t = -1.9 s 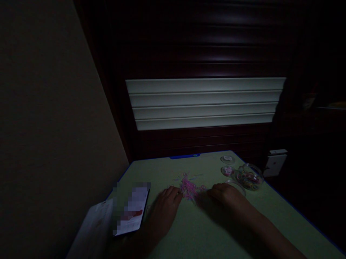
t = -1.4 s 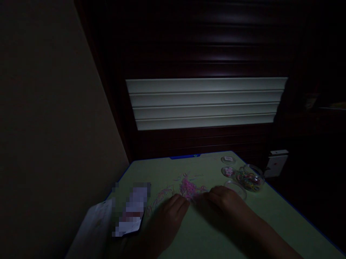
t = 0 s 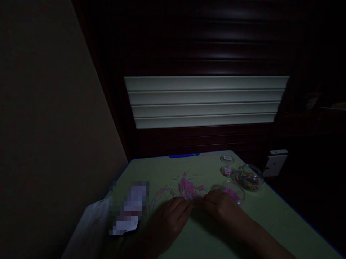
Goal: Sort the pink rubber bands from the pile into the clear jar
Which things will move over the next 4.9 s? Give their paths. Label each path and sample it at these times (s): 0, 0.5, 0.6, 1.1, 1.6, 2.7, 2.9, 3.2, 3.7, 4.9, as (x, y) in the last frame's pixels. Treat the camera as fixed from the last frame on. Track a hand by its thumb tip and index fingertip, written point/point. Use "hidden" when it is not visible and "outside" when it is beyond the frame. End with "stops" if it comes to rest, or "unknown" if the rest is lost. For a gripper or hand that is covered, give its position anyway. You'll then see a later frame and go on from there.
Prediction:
pink rubber band: (197, 202) (209, 193) (215, 188) (231, 183) (231, 184) hidden hidden hidden hidden hidden
left hand: (187, 216)/(194, 209) (187, 212)/(192, 207) (187, 212)/(192, 208) (186, 210)/(191, 207) (186, 210)/(190, 208) (175, 202)/(178, 204) (175, 200)/(178, 203) (178, 199)/(181, 200) (176, 198)/(182, 198) (187, 204)/(189, 205)
right hand: (205, 209)/(202, 211) (216, 197)/(212, 201) (221, 192)/(219, 199) (236, 185)/(231, 192) (235, 185)/(231, 190) (214, 203)/(212, 208) stops

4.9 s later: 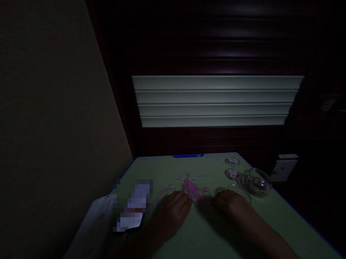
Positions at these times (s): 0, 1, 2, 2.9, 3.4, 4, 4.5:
pink rubber band: hidden (203, 206) (220, 193) (238, 190) hidden hidden hidden
left hand: (190, 205)/(193, 206) (196, 217)/(199, 215) (195, 216)/(197, 216) (195, 215)/(197, 216) (195, 212)/(196, 215) (185, 200)/(188, 204) (179, 199)/(187, 196)
right hand: (216, 207)/(215, 213) (214, 212)/(209, 216) (226, 197)/(224, 203) (245, 191)/(243, 201) (232, 192)/(227, 196) (220, 205)/(217, 210) (216, 207)/(215, 212)

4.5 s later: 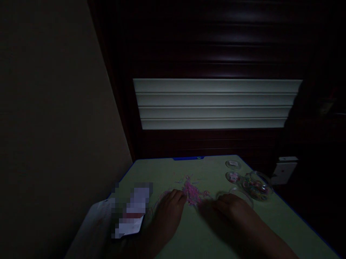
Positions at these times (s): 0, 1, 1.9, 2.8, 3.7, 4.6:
left hand: (179, 203)/(188, 200) (182, 203)/(186, 205) (181, 203)/(186, 203) (180, 203)/(186, 203) (181, 202)/(185, 203) (186, 207)/(192, 207)

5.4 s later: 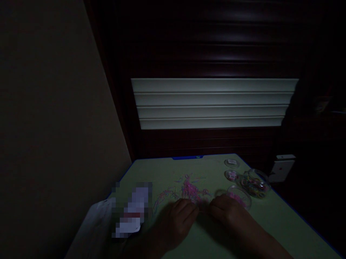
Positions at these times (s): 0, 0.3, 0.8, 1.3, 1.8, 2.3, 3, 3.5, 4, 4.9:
pink rubber band: (203, 208) (204, 208) (221, 194) (236, 188) hidden hidden hidden hidden hidden hidden
left hand: (195, 217)/(200, 213) (195, 218)/(201, 212) (193, 215)/(199, 211) (194, 213)/(198, 211) (192, 209)/(195, 210) (185, 204)/(190, 205) (185, 201)/(187, 206) (181, 203)/(187, 205) (184, 204)/(187, 204) (184, 203)/(187, 206)
right hand: (212, 215)/(209, 218) (213, 214)/(210, 218) (228, 198)/(223, 202) (244, 190)/(239, 196) (234, 191)/(225, 191) (214, 212)/(209, 216) (216, 210)/(212, 213) stops

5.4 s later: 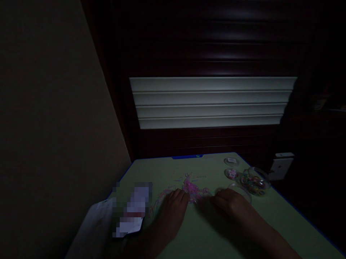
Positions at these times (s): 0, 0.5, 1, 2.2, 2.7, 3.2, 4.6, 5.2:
pink rubber band: hidden hidden hidden (198, 204) (200, 208) (201, 208) (235, 186) hidden
left hand: (181, 203)/(189, 202) (184, 205)/(194, 203) (186, 204)/(191, 208) (194, 211)/(197, 209) (195, 214)/(199, 212) stops
right hand: (218, 207)/(214, 210) (217, 207)/(214, 210) (217, 207)/(214, 210) (211, 208)/(210, 211) (206, 216)/(206, 213) (207, 212)/(205, 219) (239, 189)/(236, 190) (234, 186)/(229, 184)

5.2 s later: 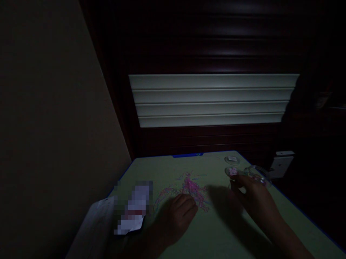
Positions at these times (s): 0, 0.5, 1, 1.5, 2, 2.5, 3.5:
pink rubber band: hidden (199, 206) (200, 205) (200, 205) (200, 205) (221, 188) (240, 184)
right hand: (234, 184)/(230, 182) (206, 210)/(206, 212) (208, 207)/(208, 211) (208, 208)/(208, 211) (210, 206)/(211, 212) (228, 192)/(224, 196) (248, 186)/(239, 190)

